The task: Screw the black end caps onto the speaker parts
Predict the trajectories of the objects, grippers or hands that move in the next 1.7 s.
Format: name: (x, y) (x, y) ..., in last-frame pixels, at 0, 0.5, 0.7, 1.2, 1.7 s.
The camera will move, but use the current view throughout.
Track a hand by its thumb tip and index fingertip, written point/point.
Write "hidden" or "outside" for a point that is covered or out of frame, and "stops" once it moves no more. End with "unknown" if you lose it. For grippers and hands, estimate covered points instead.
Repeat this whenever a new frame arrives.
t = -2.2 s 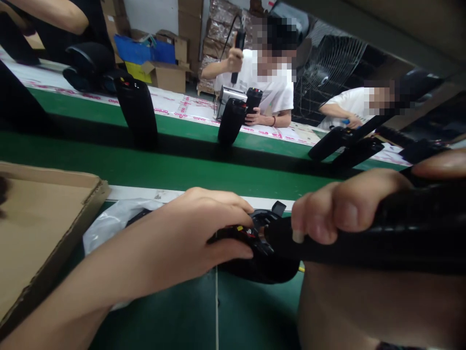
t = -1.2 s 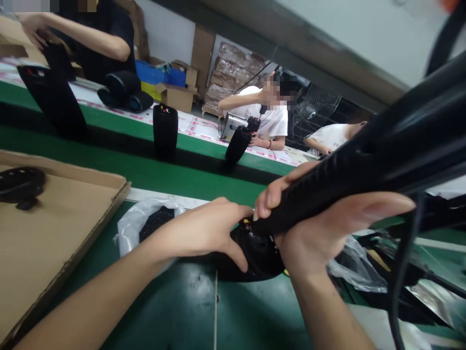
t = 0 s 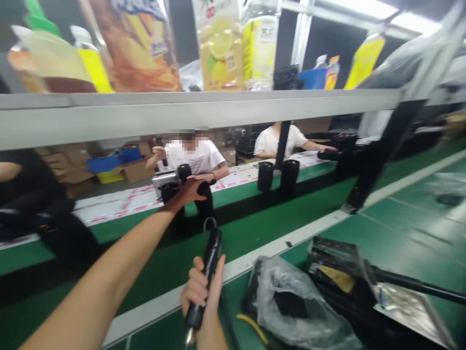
black electric screwdriver: (204, 277) (217, 265) (224, 259) (201, 273) (213, 274)
black cylindrical speaker body: (172, 199) (164, 238) (158, 264) outside outside

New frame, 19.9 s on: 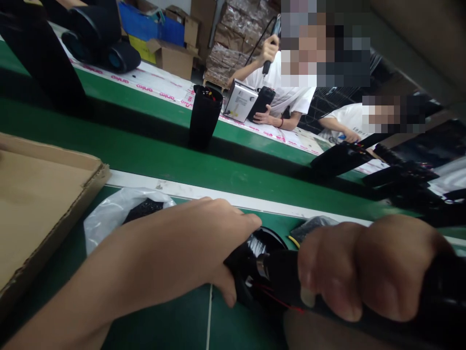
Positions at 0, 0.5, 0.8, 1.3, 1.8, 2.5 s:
black electric screwdriver: (371, 292) (431, 267) hidden hidden (295, 192) (296, 192)
black cylindrical speaker body: (258, 272) (260, 276) (254, 273) (243, 254) (278, 167) (268, 137)
left hand: (237, 298)/(251, 243) (239, 309)/(262, 260) (239, 311)/(258, 272) (245, 294)/(286, 241) (310, 171)/(300, 141) (260, 109)/(258, 104)

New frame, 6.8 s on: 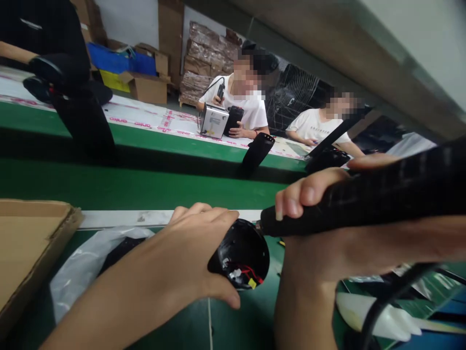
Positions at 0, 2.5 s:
black cylindrical speaker body: (240, 256) (281, 157)
left hand: (238, 304)/(241, 245) (166, 261)/(158, 256)

